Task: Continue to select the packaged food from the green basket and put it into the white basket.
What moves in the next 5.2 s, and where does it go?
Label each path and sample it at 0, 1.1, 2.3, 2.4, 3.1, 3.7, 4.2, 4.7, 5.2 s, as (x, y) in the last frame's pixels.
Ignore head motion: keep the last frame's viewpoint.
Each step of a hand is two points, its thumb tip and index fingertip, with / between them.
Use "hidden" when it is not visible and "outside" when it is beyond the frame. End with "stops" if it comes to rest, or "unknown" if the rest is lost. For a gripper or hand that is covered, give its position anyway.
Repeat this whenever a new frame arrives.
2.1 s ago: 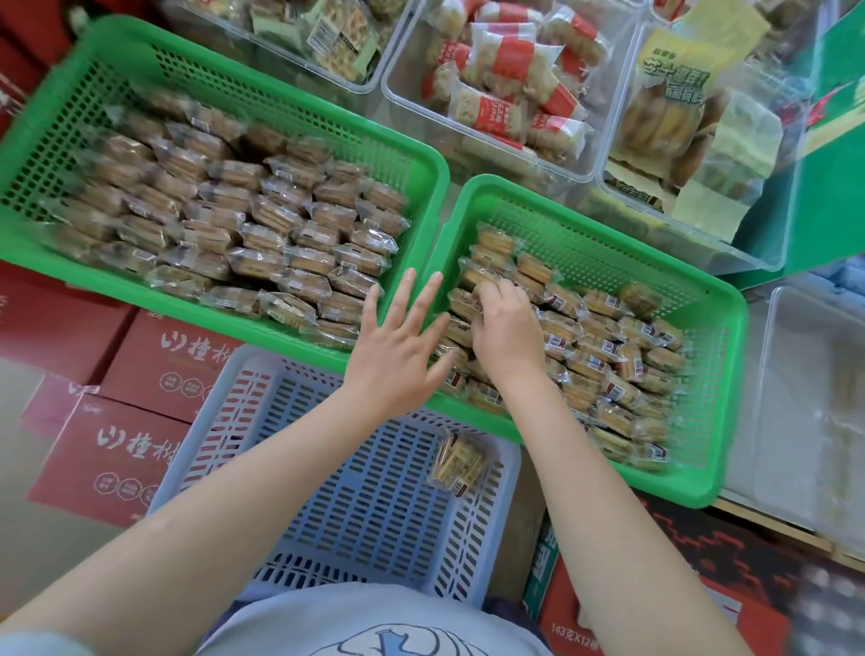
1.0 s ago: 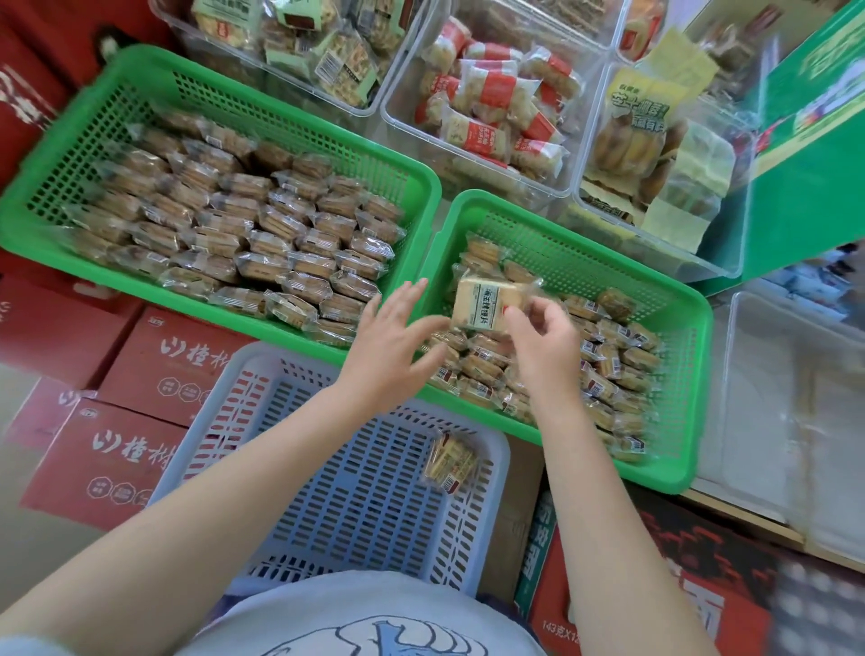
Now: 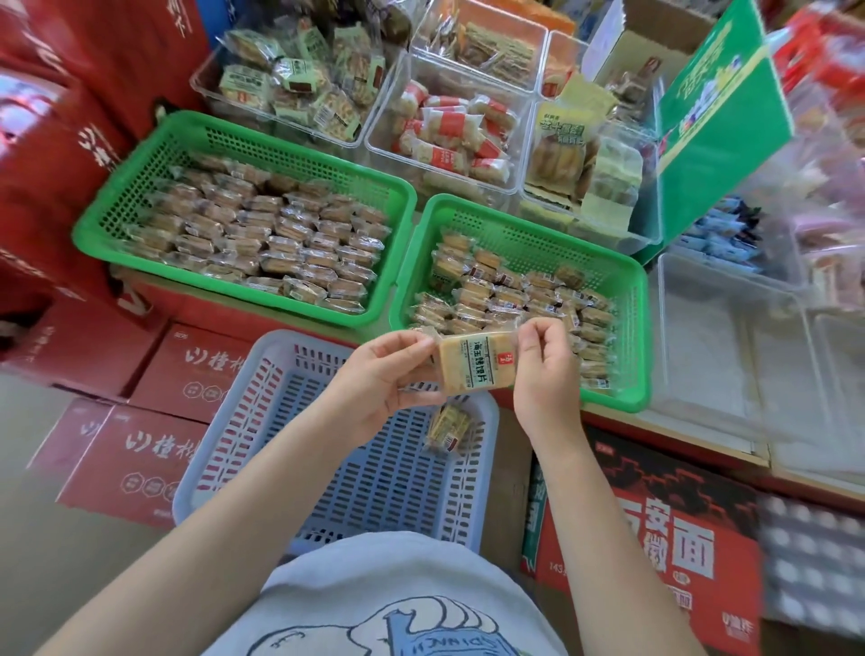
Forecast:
wrapped yellow cracker packet: (477, 361) (474, 354) (449, 266) (447, 277) (438, 287) stops
wrapped yellow cracker packet: (449, 266) (449, 266) (449, 266) (449, 266) (442, 270) (466, 240) (465, 298) (480, 343) (474, 364)
left hand: (434, 345)/(439, 349) (426, 393)/(433, 337) (411, 288)/(403, 268) (418, 292)/(409, 266) (430, 291)/(423, 278) (431, 277)/(428, 267) (428, 286)/(429, 287) (430, 336)/(438, 344) (429, 352)/(437, 351)
right hand: (528, 321)/(516, 338) (531, 325)/(520, 339) (458, 270)/(466, 255) (450, 285)/(453, 271) (453, 270)/(453, 256) (475, 236)/(487, 238) (495, 282)/(500, 290) (536, 314)/(525, 337) (523, 326)/(490, 349)

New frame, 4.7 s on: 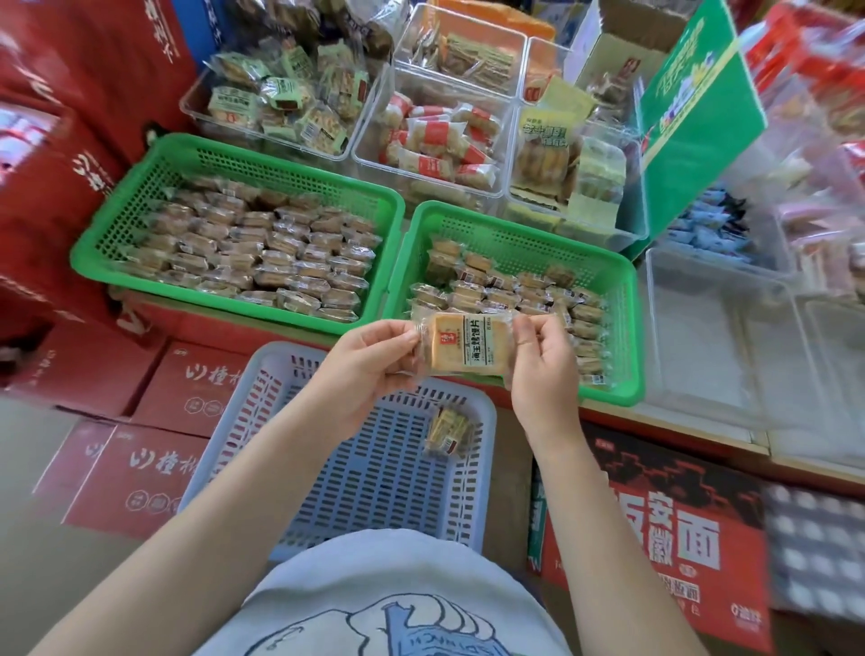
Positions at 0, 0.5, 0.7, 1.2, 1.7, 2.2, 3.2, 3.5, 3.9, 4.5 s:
wrapped yellow cracker packet: (468, 344) (463, 364) (454, 365) (459, 353) (475, 317) (449, 270) (437, 259) (437, 259) (443, 241) (456, 263)
left hand: (418, 339)/(426, 346) (416, 354)/(425, 353) (400, 342)/(411, 346) (416, 354)/(416, 324) (432, 332)/(439, 317) (417, 272)/(417, 277) (418, 292)/(406, 266) (418, 293)/(406, 267) (419, 293)/(406, 266) (424, 259)/(425, 268)
right hand: (520, 312)/(510, 336) (506, 325)/(477, 349) (491, 333)/(485, 350) (501, 325)/(497, 333) (519, 287)/(515, 293) (462, 254)/(475, 260) (447, 262)/(447, 246) (447, 263)/(446, 250) (446, 249)/(450, 237) (487, 259)/(484, 264)

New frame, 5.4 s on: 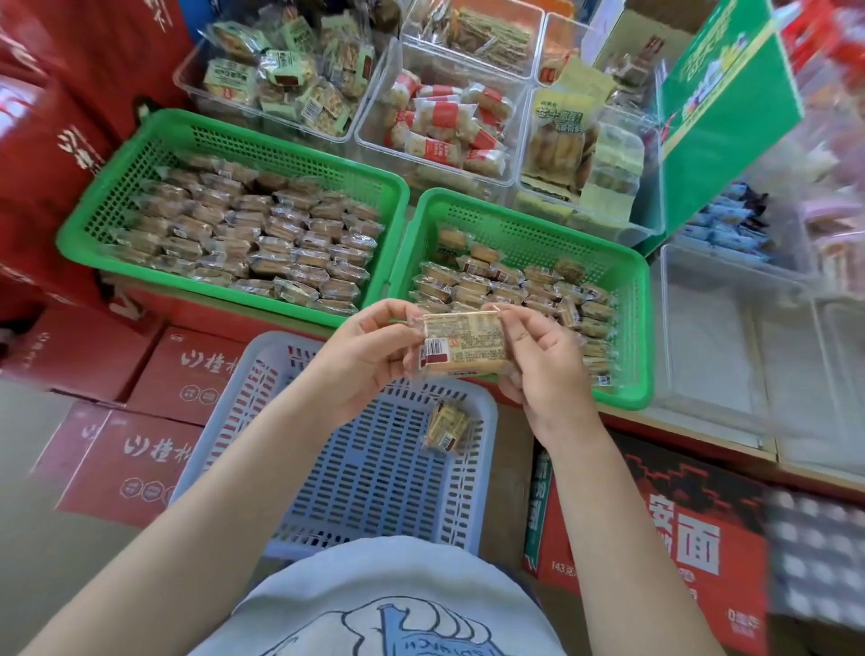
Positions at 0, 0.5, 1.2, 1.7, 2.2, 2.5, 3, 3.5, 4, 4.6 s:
wrapped yellow cracker packet: (462, 342) (465, 371) (463, 340) (479, 237) (441, 257) stops
wrapped yellow cracker packet: (453, 238) (453, 238) (453, 238) (453, 238) (453, 238) (450, 237) (458, 218) (457, 290) (452, 351) (450, 354)
left hand: (428, 338)/(423, 327) (420, 356)/(426, 339) (426, 346)/(420, 344) (431, 288)/(410, 253) (426, 294)/(414, 258) (425, 296)/(412, 260) (425, 296)/(413, 260) (422, 275)/(428, 278) (409, 346)/(419, 347) (396, 359)/(405, 363)
right hand: (504, 312)/(484, 310) (508, 343)/(493, 347) (508, 326)/(492, 327) (485, 240)/(505, 234) (458, 264)/(452, 259) (462, 237)/(462, 224) (462, 216)/(469, 204) (473, 291)/(484, 289) (497, 322)/(482, 351) (507, 336)/(486, 355)

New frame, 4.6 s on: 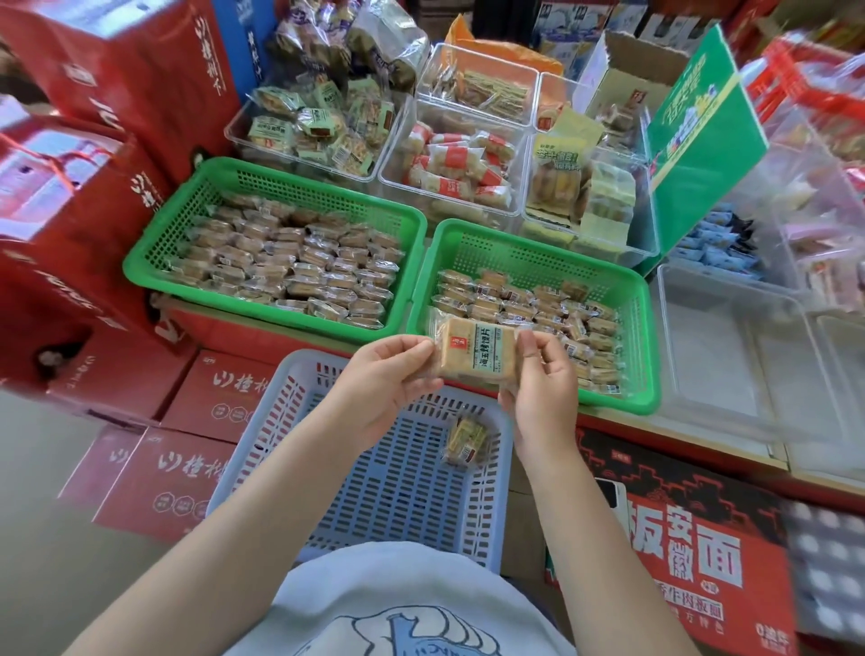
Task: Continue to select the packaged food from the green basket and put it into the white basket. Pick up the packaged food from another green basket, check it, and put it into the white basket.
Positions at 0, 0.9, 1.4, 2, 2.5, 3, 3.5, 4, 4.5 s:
wrapped yellow cracker packet: (476, 348) (460, 342) (499, 283) (455, 276) stops
left hand: (431, 352)/(438, 354) (423, 320)/(441, 318) (440, 303)/(431, 273) (445, 330)/(430, 293) (451, 327)/(433, 287) (448, 422)/(433, 391) (400, 465)/(405, 413) (208, 366)/(228, 332) (295, 357)/(318, 306)
right hand: (525, 330)/(508, 346) (516, 315)/(492, 333) (503, 280)/(514, 270) (469, 268)/(463, 259) (479, 311)/(471, 311) (488, 417)/(480, 412) (460, 450)/(461, 430) (265, 386)/(284, 381) (363, 310)/(364, 304)

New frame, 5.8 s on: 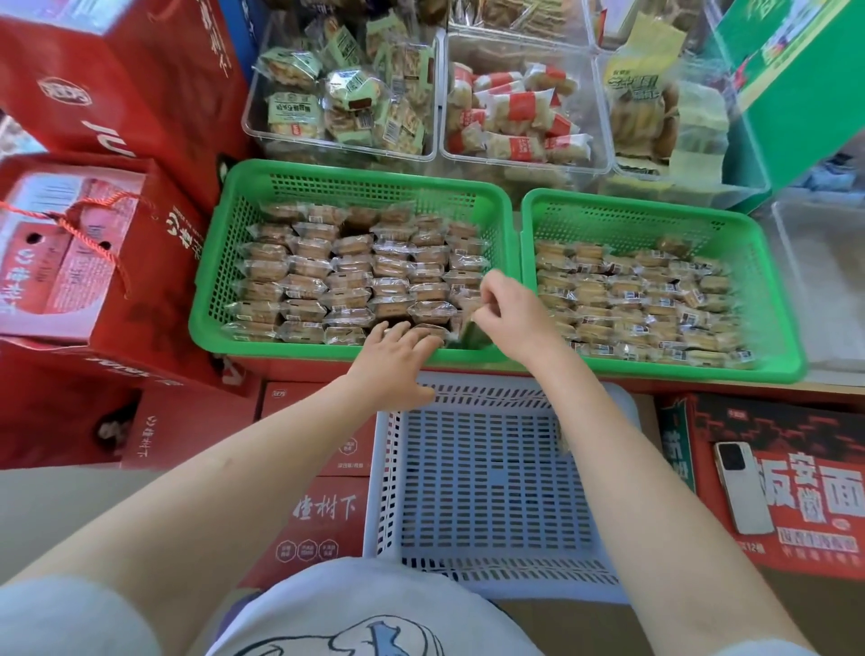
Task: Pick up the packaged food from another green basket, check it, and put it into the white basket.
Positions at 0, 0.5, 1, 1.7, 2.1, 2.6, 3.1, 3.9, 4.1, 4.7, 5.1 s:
wrapped brown biscuit packet: (469, 322) (470, 382) (463, 404) (493, 383) (494, 372) (464, 377) (469, 366) (462, 335) stops
left hand: (434, 386)/(440, 333) (436, 352)/(450, 348) (413, 376)/(420, 389) (423, 404)/(431, 393) (432, 394)/(430, 406) (427, 350)/(444, 341) (429, 342)/(448, 337) (441, 362)/(440, 329) (448, 362)/(445, 309) (448, 362)/(459, 320) (446, 363)/(457, 326)
right hand: (488, 309)/(492, 309) (514, 371)/(504, 369) (528, 380)/(523, 396) (559, 358)/(538, 382) (556, 347)/(538, 362) (516, 335)/(499, 351) (513, 310)/(491, 330) (484, 338)/(468, 333) (491, 324)/(477, 329) (463, 313)/(464, 297) (485, 308)/(473, 309)

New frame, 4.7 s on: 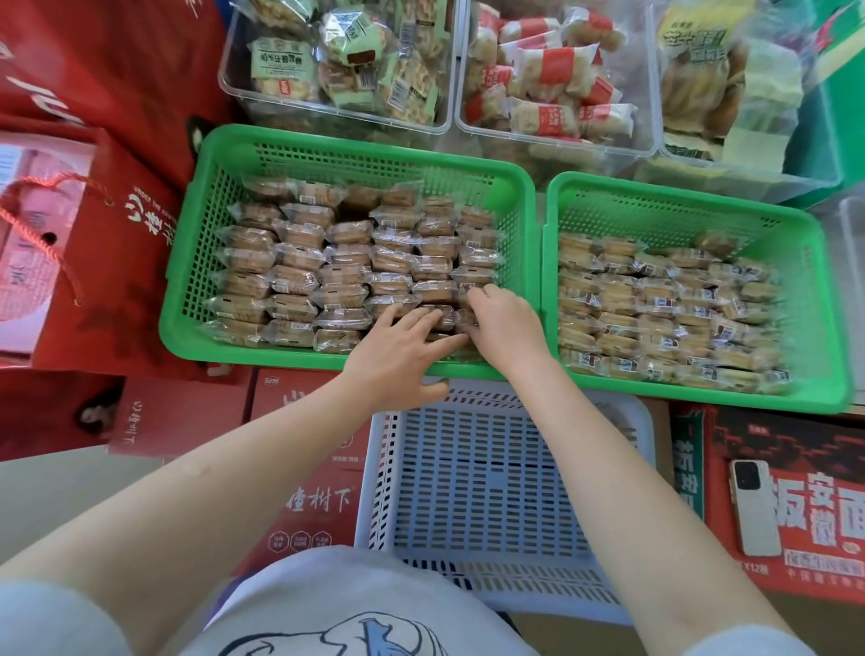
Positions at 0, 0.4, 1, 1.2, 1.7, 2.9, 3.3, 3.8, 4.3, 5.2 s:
wrapped brown biscuit packet: (466, 321) (468, 322) (524, 347) (481, 397) (442, 439) (462, 427) (452, 408) (457, 379) (497, 308) (469, 304)
left hand: (451, 377)/(466, 326) (449, 377)/(463, 333) (444, 370)/(452, 324) (428, 369)/(456, 370) (384, 446)/(403, 422) (382, 483)/(407, 436) (387, 393)/(381, 423) (428, 348)/(439, 355) (454, 339)/(452, 307) (455, 338)/(461, 306)
right hand: (471, 319)/(473, 300) (496, 314)/(483, 315) (573, 352)/(564, 352) (529, 379)/(506, 387) (506, 433)/(482, 462) (546, 406)/(509, 428) (532, 387)/(504, 423) (496, 345)/(498, 358) (515, 320)/(509, 295) (488, 304)/(480, 301)

